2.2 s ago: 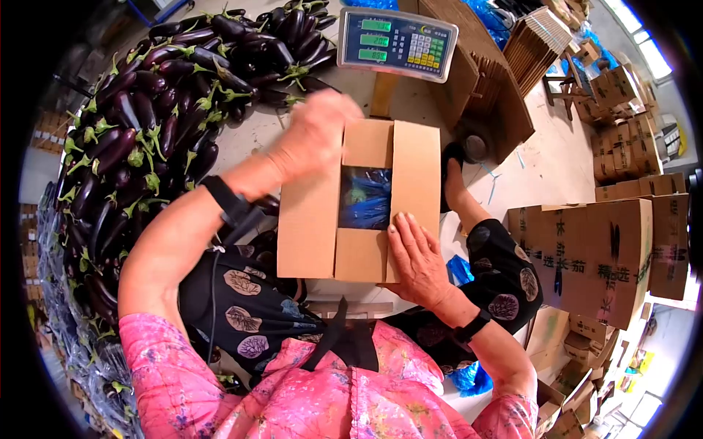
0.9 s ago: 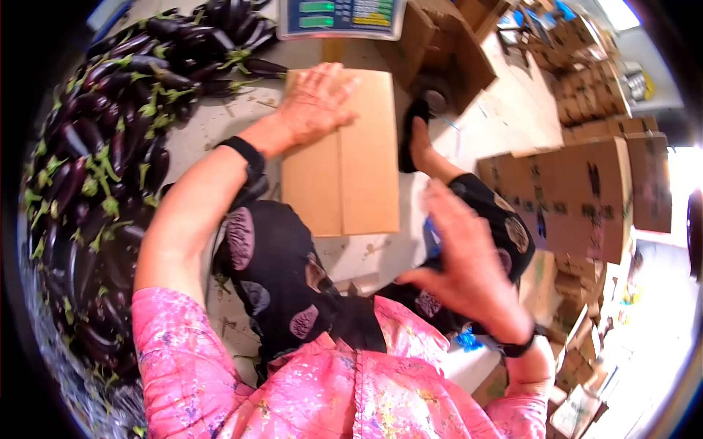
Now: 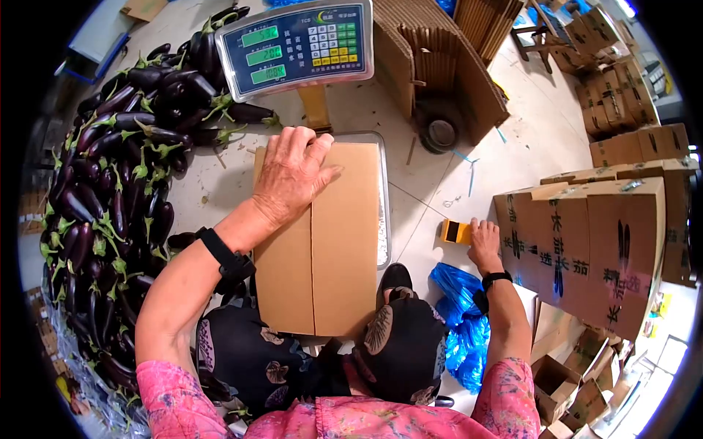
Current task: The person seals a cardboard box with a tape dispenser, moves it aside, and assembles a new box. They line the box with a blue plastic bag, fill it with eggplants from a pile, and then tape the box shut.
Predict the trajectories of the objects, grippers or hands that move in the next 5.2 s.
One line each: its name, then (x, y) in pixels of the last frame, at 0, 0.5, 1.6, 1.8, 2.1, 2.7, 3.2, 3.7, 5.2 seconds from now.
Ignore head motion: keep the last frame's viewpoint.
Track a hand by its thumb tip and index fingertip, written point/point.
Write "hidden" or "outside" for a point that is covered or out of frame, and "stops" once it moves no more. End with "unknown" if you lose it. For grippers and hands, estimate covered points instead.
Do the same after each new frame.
brown cardboard box: (316, 236) (318, 237) (329, 227) (329, 227) (329, 227) (329, 227) (329, 227) (329, 227) (315, 239)
yellow tape dispenser: (461, 233) (484, 235) (512, 337) (452, 363) (414, 377) (337, 377) (296, 256) (297, 249) (302, 244)
left hand: (334, 171)/(329, 139) (333, 172)/(332, 134) (275, 305)/(292, 310) (256, 292)/(267, 291) (238, 285)/(254, 281) (230, 280)/(243, 278) (177, 234)/(180, 241) (214, 226)/(218, 231) (308, 166)/(298, 132)
right hand: (473, 248)/(475, 224) (476, 253)/(484, 230) (424, 344)/(467, 266) (392, 342)/(429, 275) (367, 324)/(385, 290) (319, 333)/(315, 298) (322, 285)/(306, 233) (324, 270)/(305, 228) (339, 264)/(312, 218)

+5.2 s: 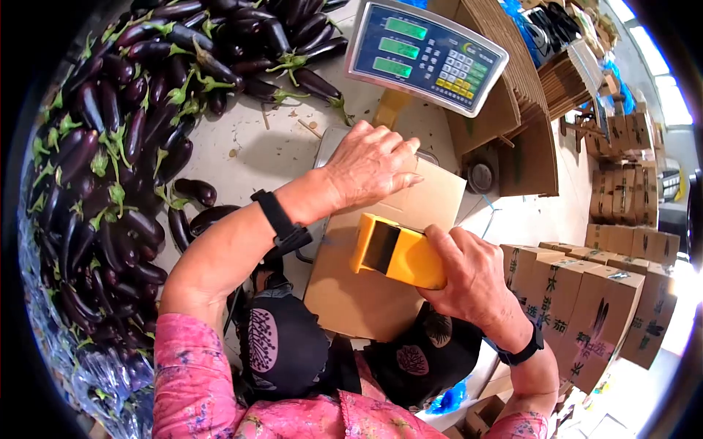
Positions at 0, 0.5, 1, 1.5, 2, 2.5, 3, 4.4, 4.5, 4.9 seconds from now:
brown cardboard box: (382, 244) (379, 247) (381, 245) (379, 238) (379, 237) (365, 230) (370, 231) (352, 222) (347, 216) (354, 217)
yellow tape dispenser: (401, 252) (397, 255) (471, 277) (447, 268) (419, 254) (378, 233) (441, 267) (355, 211) (395, 231) (434, 258)
left hand: (412, 177)/(414, 142) (411, 171)/(404, 158) (409, 170)/(407, 155) (351, 189)/(361, 196) (330, 170)/(339, 178) (340, 168)/(331, 146) (337, 170)/(337, 175) (331, 154)/(326, 153) (324, 149)/(319, 152) (322, 147)/(316, 151)
right hand: (425, 278)/(429, 235) (431, 281)/(434, 238) (479, 294)/(491, 266) (447, 281)/(459, 258) (441, 282)/(457, 255) (406, 263)/(420, 233) (439, 281)/(455, 262) (381, 246)/(406, 205) (406, 263)/(435, 228) (434, 278)/(456, 259)

